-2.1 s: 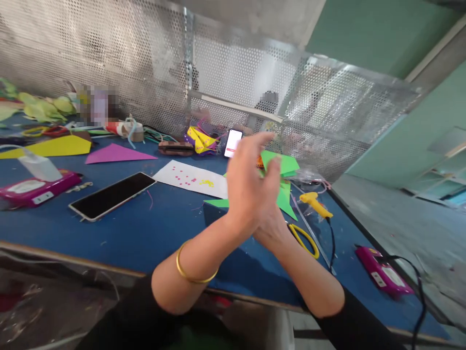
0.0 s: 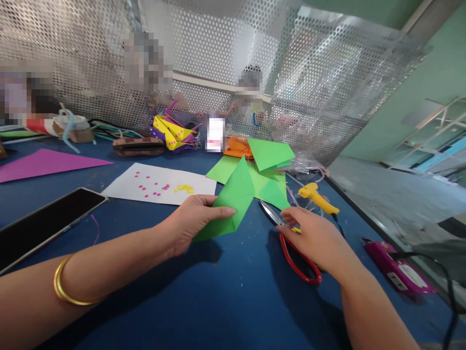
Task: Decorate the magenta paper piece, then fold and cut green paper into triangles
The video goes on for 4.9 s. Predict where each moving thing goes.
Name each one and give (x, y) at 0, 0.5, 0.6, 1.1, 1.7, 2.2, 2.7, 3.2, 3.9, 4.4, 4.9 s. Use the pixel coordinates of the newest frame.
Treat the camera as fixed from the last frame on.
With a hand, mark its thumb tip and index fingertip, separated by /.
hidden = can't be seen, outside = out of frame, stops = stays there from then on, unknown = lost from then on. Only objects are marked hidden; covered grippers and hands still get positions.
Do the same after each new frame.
folded green paper triangle: (230, 202) (243, 215) (244, 215) (241, 218) (228, 249) (216, 301) (225, 268) (227, 268) (231, 269) stops
left hand: (241, 213)/(236, 212) (245, 217)/(242, 222) (244, 215)/(241, 220) (241, 218)/(237, 220) (218, 228)/(230, 217) (202, 297)/(218, 306) (212, 282)/(206, 296) (219, 268)/(201, 284) (220, 271)/(204, 282) (219, 260)/(207, 274) (220, 261)/(214, 262)
right hand: (279, 225)/(279, 220) (252, 217)/(258, 231) (255, 216)/(259, 229) (264, 225)/(258, 226) (258, 247)/(248, 248) (247, 297)/(235, 289) (251, 286)/(250, 292) (251, 285)/(257, 299) (249, 288)/(251, 302) (247, 284)/(256, 299) (248, 283)/(256, 297)

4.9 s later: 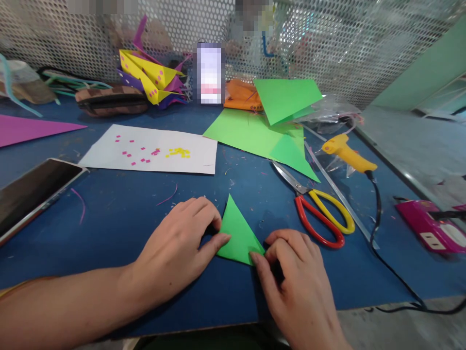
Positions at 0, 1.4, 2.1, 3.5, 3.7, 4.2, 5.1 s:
folded green paper triangle: (238, 236) (246, 233) (251, 238) (249, 230) stops
left hand: (225, 232)/(217, 232) (239, 247)/(240, 216) (246, 253)/(244, 223) (248, 316)/(267, 264) (247, 316)/(267, 263) (248, 315)/(270, 267) (240, 270)/(257, 234)
right hand: (258, 252)/(267, 265) (263, 250)/(263, 257) (290, 256)/(287, 267) (291, 273)/(285, 277) (297, 283)/(287, 271) (293, 294)/(275, 276) (282, 271)/(268, 259)

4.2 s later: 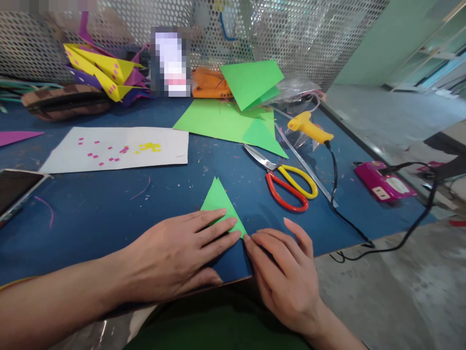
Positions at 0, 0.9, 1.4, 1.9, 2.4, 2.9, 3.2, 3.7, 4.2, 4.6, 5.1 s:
folded green paper triangle: (221, 209) (220, 209) (185, 185) (137, 142) (149, 148) (151, 148) (154, 148) (151, 154) (156, 149) stops
left hand: (222, 279)/(242, 238) (210, 242)/(224, 210) (187, 193)/(189, 199) (144, 151)/(153, 167) (154, 156)/(164, 173) (153, 168)/(140, 144) (165, 179)/(158, 165) (165, 176)/(164, 182) (165, 174)/(163, 179) (163, 172)/(151, 181) (164, 171)/(150, 161)
right hand: (260, 254)/(244, 243) (250, 238)/(239, 231) (233, 210)/(222, 212) (176, 158)/(186, 154) (201, 159)/(202, 148) (203, 153)/(206, 161) (204, 152)/(209, 161) (204, 158)/(206, 169) (203, 158)/(206, 171) (196, 160)/(204, 171) (196, 161)/(205, 169)

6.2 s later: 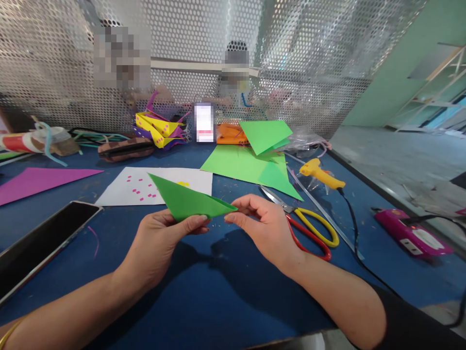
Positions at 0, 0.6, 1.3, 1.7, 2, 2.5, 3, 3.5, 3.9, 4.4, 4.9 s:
folded green paper triangle: (191, 201) (187, 203) (186, 200) (190, 205) (187, 210) (185, 212) (186, 214) (188, 213) (197, 205) (203, 201) (202, 216)
left hand: (208, 216)/(205, 215) (207, 219)/(205, 219) (206, 212)/(202, 216) (211, 221)/(208, 220) (218, 225)/(217, 222) (216, 226)/(214, 229) (219, 229)/(216, 235) (218, 228)/(213, 237) (216, 222)/(215, 236) (212, 219)/(211, 228) (193, 202)/(192, 208)
right hand: (225, 215)/(230, 211) (229, 213)/(232, 219) (234, 205)/(230, 206) (229, 212)/(232, 219) (227, 216)/(228, 223) (220, 221)/(222, 226) (219, 223)/(225, 232) (217, 224)/(222, 234) (225, 218)/(230, 228) (227, 213)/(233, 223) (229, 217)/(233, 229)

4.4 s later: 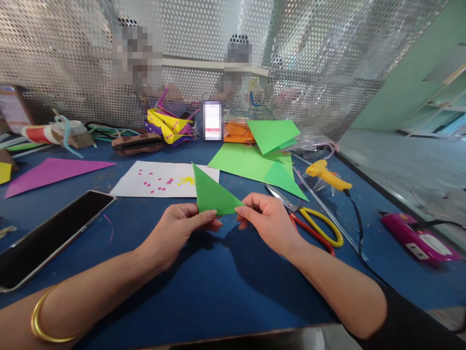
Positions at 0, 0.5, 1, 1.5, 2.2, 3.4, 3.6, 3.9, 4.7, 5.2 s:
folded green paper triangle: (212, 194) (211, 208) (220, 235) (220, 209) (216, 199) (228, 207) (230, 223) (228, 231) (220, 213) (217, 219)
left hand: (221, 212)/(219, 221) (204, 194)/(202, 200) (186, 189)/(212, 190) (218, 211)/(210, 221) (215, 208)/(205, 222) (217, 209)/(214, 213) (219, 212)/(220, 217) (219, 216)/(221, 221) (215, 224)/(225, 214) (211, 221)/(220, 218)
right hand: (235, 207)/(240, 217) (236, 211)/(240, 222) (256, 204)/(239, 207) (246, 194)/(239, 190) (239, 208)/(238, 206) (245, 192)/(241, 202) (248, 195)/(243, 180) (245, 208)/(235, 198) (237, 224)/(230, 218) (246, 216)/(225, 208)

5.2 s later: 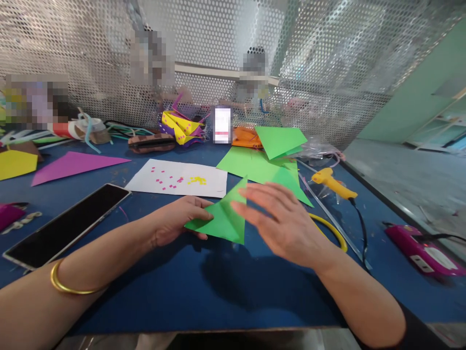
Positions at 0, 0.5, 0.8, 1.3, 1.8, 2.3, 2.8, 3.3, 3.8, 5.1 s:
folded green paper triangle: (226, 217) (243, 231) (246, 235) (245, 231) (247, 230) (243, 230) (246, 233) (235, 215) (221, 199) (210, 187)
scissors with red and yellow handles: (318, 227) (318, 227) (318, 227) (318, 227) (318, 227) (318, 227) (318, 227) (318, 227) (299, 217) (262, 222)
left hand: (222, 218)/(229, 217) (226, 224)/(230, 221) (239, 259)/(237, 255) (239, 241)/(233, 252) (235, 243)/(242, 242) (234, 257)/(246, 244) (232, 250)/(241, 243) (242, 230)/(237, 224) (229, 208)/(224, 202) (215, 193)/(215, 194)
right hand: (255, 215)/(236, 206) (251, 253)/(243, 245) (255, 250)/(249, 251) (253, 241)/(258, 250) (256, 241)/(260, 244) (261, 253)/(250, 249) (257, 253)/(256, 249) (292, 226)/(285, 209) (312, 231)/(301, 208) (257, 237)/(242, 217)

